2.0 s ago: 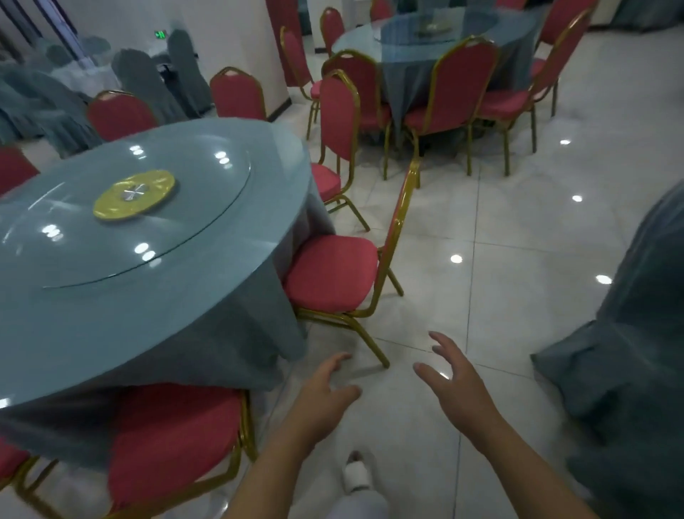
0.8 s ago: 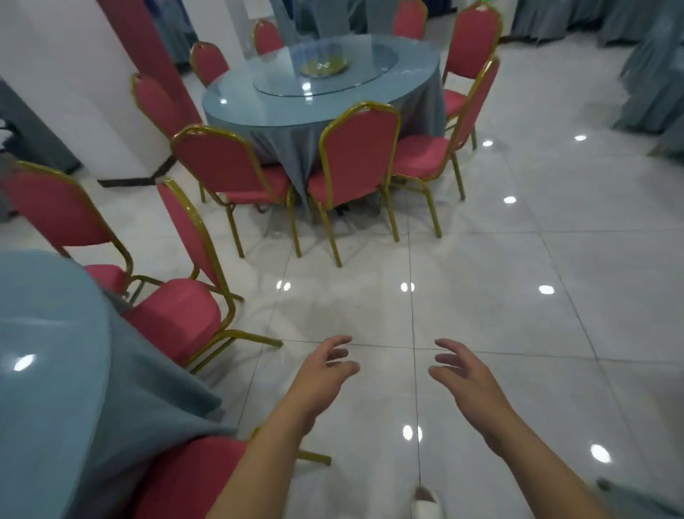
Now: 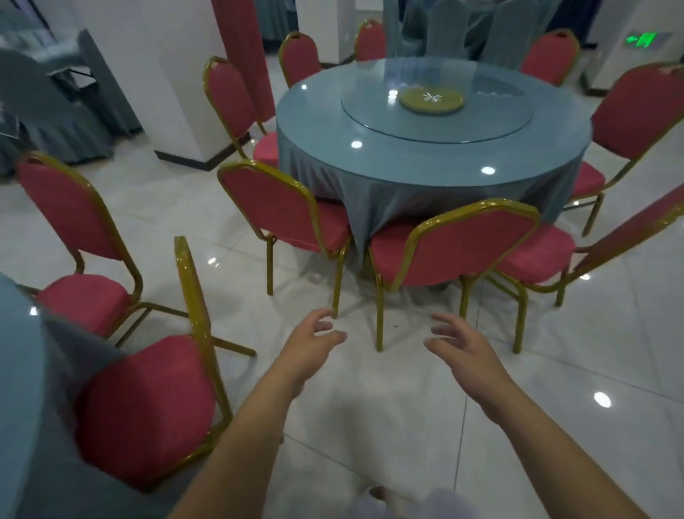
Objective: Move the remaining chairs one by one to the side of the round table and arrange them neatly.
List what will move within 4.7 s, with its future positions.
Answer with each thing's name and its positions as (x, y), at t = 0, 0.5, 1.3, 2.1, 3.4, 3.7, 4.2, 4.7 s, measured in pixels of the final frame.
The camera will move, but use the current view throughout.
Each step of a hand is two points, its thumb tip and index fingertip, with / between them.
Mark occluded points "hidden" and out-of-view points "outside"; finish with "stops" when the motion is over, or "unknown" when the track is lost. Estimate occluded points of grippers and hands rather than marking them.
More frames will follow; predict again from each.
red chair with gold frame: (291, 214) (291, 214) (289, 191) (289, 163) (234, 184) (222, 189) (217, 184) (194, 183)
left hand: (343, 329)/(338, 310) (270, 209)/(264, 198) (241, 160)/(253, 159) (255, 116)/(263, 109) (171, 143)/(182, 141) (160, 147)/(168, 146) (157, 144)/(167, 144) (139, 142)/(142, 146)
right hand: (424, 335)/(428, 312) (333, 194)/(332, 182) (260, 136)/(266, 138) (275, 124)/(276, 117) (186, 161)/(190, 160) (167, 163)/(180, 162) (154, 149)/(167, 151) (119, 146)/(123, 148)

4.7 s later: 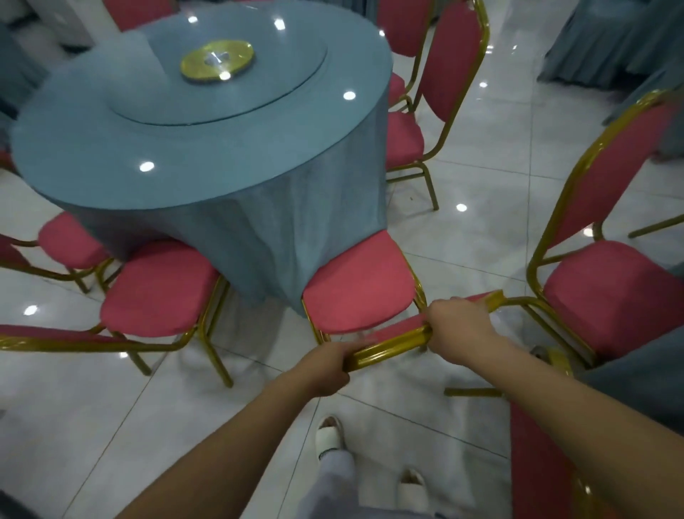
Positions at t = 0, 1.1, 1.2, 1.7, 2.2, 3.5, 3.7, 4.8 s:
red chair with gold frame: (372, 300) (364, 288) (363, 275) (358, 248) (341, 252) stops
red chair with gold frame: (139, 305) (139, 305) (139, 305) (139, 305) (139, 305) (139, 305) (87, 298) (118, 340)
left hand: (342, 374)/(377, 336) (358, 333)/(377, 295) (354, 307)/(371, 273) (359, 254)/(374, 225) (327, 279)/(316, 251) outside outside outside
right hand: (438, 331)/(432, 330) (439, 286)/(423, 254) (430, 261)/(433, 217) (374, 224)/(401, 181) (359, 233)/(371, 190) outside outside outside

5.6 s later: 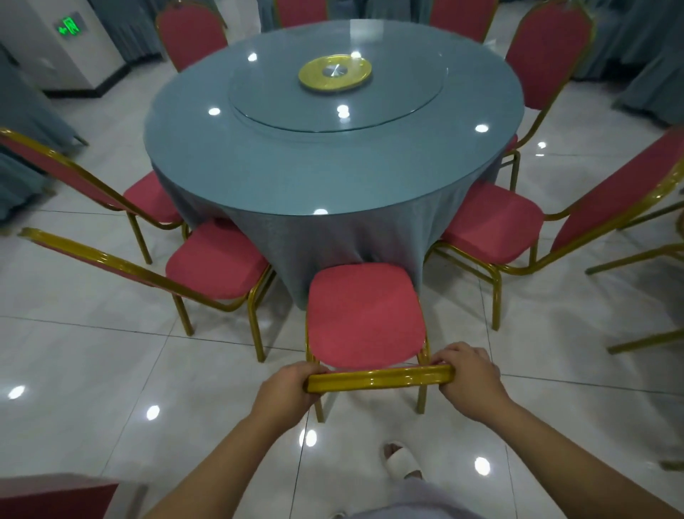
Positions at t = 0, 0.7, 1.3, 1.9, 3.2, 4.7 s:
red chair with gold frame: (367, 332) (369, 297) (170, 212) stops
red chair with gold frame: (195, 265) (195, 265) (195, 265) (174, 251) (168, 269) (164, 245)
red chair with gold frame: (118, 187) (118, 187) (118, 187) (118, 187) (118, 187) (88, 164)
left hand: (325, 387)/(331, 372) (327, 356)/(311, 310) (144, 339)/(110, 321) outside (4, 242)/(26, 243) outside
right hand: (440, 382)/(425, 366) (400, 308)/(388, 289) (207, 293)/(199, 275) (47, 265)/(50, 239) (26, 261)/(33, 253) (7, 157)/(24, 145)

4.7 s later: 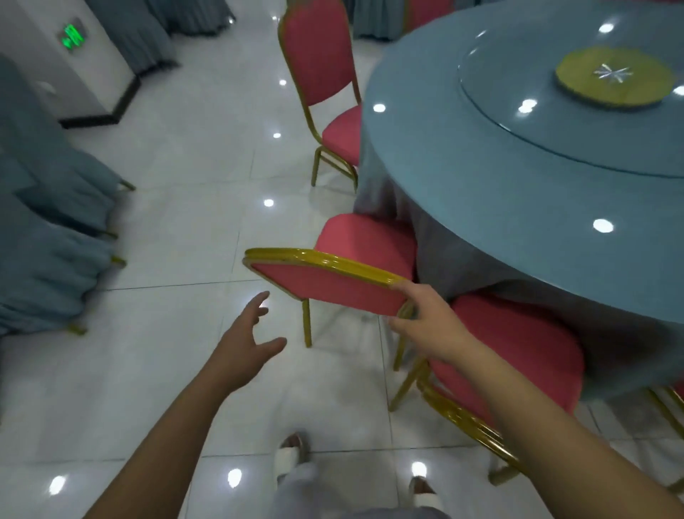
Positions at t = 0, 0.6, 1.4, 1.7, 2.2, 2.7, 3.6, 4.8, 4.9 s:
red chair with gold frame: (353, 265) (354, 265) (336, 243) (329, 239) (313, 241) (313, 240) (323, 230) (343, 229) (343, 229)
left hand: (284, 337)/(268, 292) (263, 273)/(277, 257) (226, 184)/(253, 188) (218, 171)/(233, 177) (194, 162)/(202, 162) (193, 159)/(199, 159) (202, 153)/(229, 136) (202, 84)/(221, 69) (204, 73)/(220, 60)
right hand: (387, 321)/(387, 286) (356, 279)/(346, 270) (298, 234)/(290, 219) (256, 232)/(253, 226) (209, 220)/(207, 217) (203, 209)/(206, 205) (200, 151)/(234, 161) (208, 71)/(220, 67) (214, 66)/(222, 61)

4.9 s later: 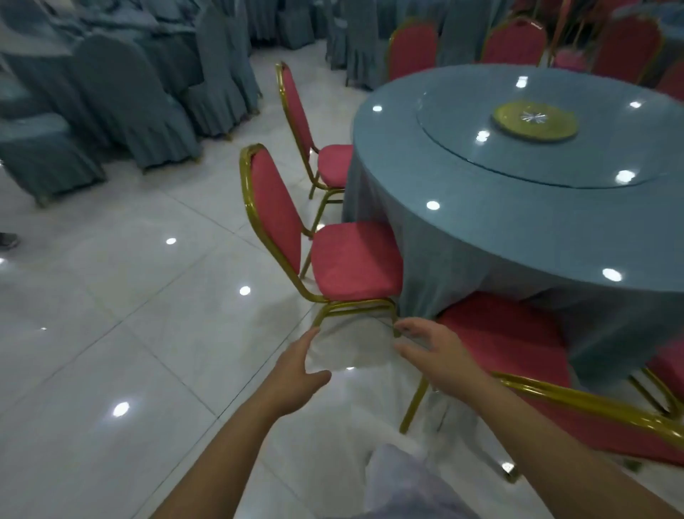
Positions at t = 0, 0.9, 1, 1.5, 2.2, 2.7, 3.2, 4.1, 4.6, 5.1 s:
red chair with gold frame: (323, 246) (319, 229) (319, 230) (322, 232) (344, 225) (339, 227) stops
red chair with gold frame: (313, 139) (313, 139) (313, 139) (313, 139) (313, 139) (313, 139) (313, 139) (325, 122) (332, 114) (330, 111)
left hand: (331, 369)/(319, 324) (232, 179)/(237, 148) (239, 172)/(252, 141) (248, 160)/(249, 151) (276, 144)/(282, 147) (271, 139)/(287, 135) (253, 81)/(261, 71) (289, 72)/(297, 74) (307, 62)/(310, 66) (314, 57)/(312, 62)
right hand: (395, 347)/(390, 328) (238, 195)/(263, 188) (234, 196)/(262, 189) (248, 205)/(257, 193) (287, 187)/(290, 180) (275, 120)/(290, 125) (266, 92)/(286, 93) (280, 87)/(293, 85) (290, 78)/(293, 76) (289, 70)/(289, 71)

